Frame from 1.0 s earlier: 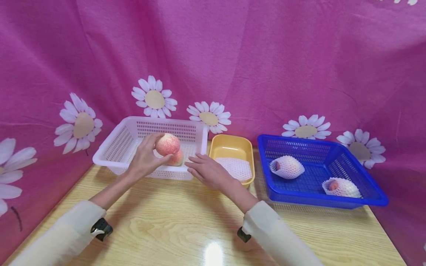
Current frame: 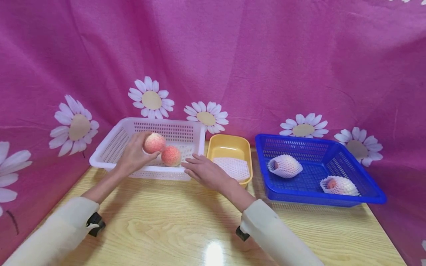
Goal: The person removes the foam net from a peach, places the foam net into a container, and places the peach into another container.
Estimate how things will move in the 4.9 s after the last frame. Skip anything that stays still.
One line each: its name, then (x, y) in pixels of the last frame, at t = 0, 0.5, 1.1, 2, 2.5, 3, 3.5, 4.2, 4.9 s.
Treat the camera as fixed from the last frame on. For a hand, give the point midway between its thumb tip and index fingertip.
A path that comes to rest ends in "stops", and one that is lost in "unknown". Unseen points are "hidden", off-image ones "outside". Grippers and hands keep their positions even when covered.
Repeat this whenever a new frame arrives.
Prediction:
bare pink peach: (154, 144) (151, 146) (149, 149) (151, 155) stops
left hand: (161, 143) (159, 145) (156, 146) (159, 152) (160, 154) (156, 157) (157, 154) stops

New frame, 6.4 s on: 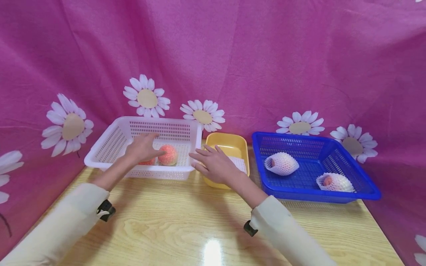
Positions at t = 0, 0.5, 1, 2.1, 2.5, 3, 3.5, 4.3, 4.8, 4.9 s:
left hand: (167, 144) (181, 144) (196, 148) (227, 161) (235, 165) (244, 169) (253, 172) (274, 178) (277, 182) (276, 183)
right hand: (194, 159) (205, 156) (217, 153) (249, 151) (259, 152) (268, 154) (274, 160) (275, 162) stops

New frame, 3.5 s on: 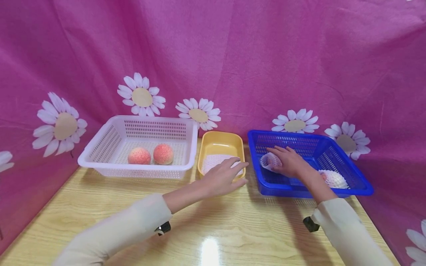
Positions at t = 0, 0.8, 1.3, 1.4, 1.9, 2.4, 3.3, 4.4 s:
left hand: (249, 170) (269, 176) (272, 180) stops
right hand: (269, 158) (271, 160) (272, 160) (272, 160) (271, 160) (272, 161) (272, 162) (280, 163)

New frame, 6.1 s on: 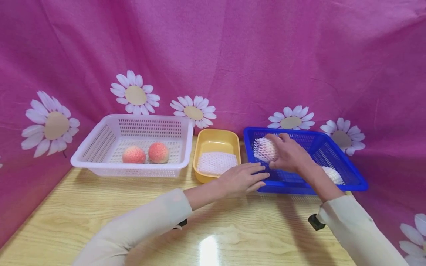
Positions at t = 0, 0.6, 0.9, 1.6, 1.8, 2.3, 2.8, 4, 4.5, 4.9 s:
peach in white foam net: (266, 149) (258, 147) (253, 148) (237, 154) (232, 158) (224, 170) (221, 179) (215, 197) stops
left hand: (267, 177) (253, 164) (244, 159) (226, 157) (222, 159) (216, 169) (212, 177) (209, 193) stops
right hand: (268, 149) (261, 147) (255, 148) (240, 155) (236, 158) (227, 169) (224, 177) (217, 194) stops

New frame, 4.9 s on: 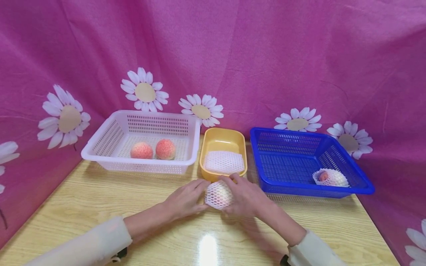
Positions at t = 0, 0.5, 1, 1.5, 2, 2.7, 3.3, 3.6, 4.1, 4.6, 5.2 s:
peach in white foam net: (220, 194) (223, 194) (226, 194) (226, 194) (226, 194) (226, 194) (226, 194) (226, 194) (224, 194) (221, 194) (222, 185)
left hand: (214, 192) (206, 190) (198, 188) (192, 188) (184, 188) (187, 188) (199, 187) (204, 188) (212, 189) (215, 191) (215, 181)
right hand: (223, 192) (231, 191) (241, 192) (250, 193) (258, 198) (254, 196) (243, 192) (237, 191) (229, 190) (224, 192) (227, 184)

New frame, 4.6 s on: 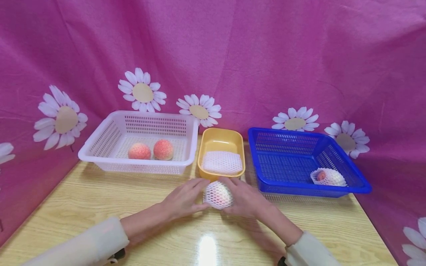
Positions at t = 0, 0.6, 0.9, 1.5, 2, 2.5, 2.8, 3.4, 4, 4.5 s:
peach in white foam net: (219, 194) (220, 186) (221, 181) (226, 167) (226, 164) (225, 165) (224, 165) (224, 165) stops
left hand: (213, 191) (213, 181) (213, 177) (217, 169) (216, 162) (220, 164) (222, 163) (223, 163) (222, 164) (219, 163)
right hand: (222, 192) (225, 184) (226, 180) (233, 166) (233, 163) (232, 162) (231, 162) (230, 162) (228, 162) (227, 160)

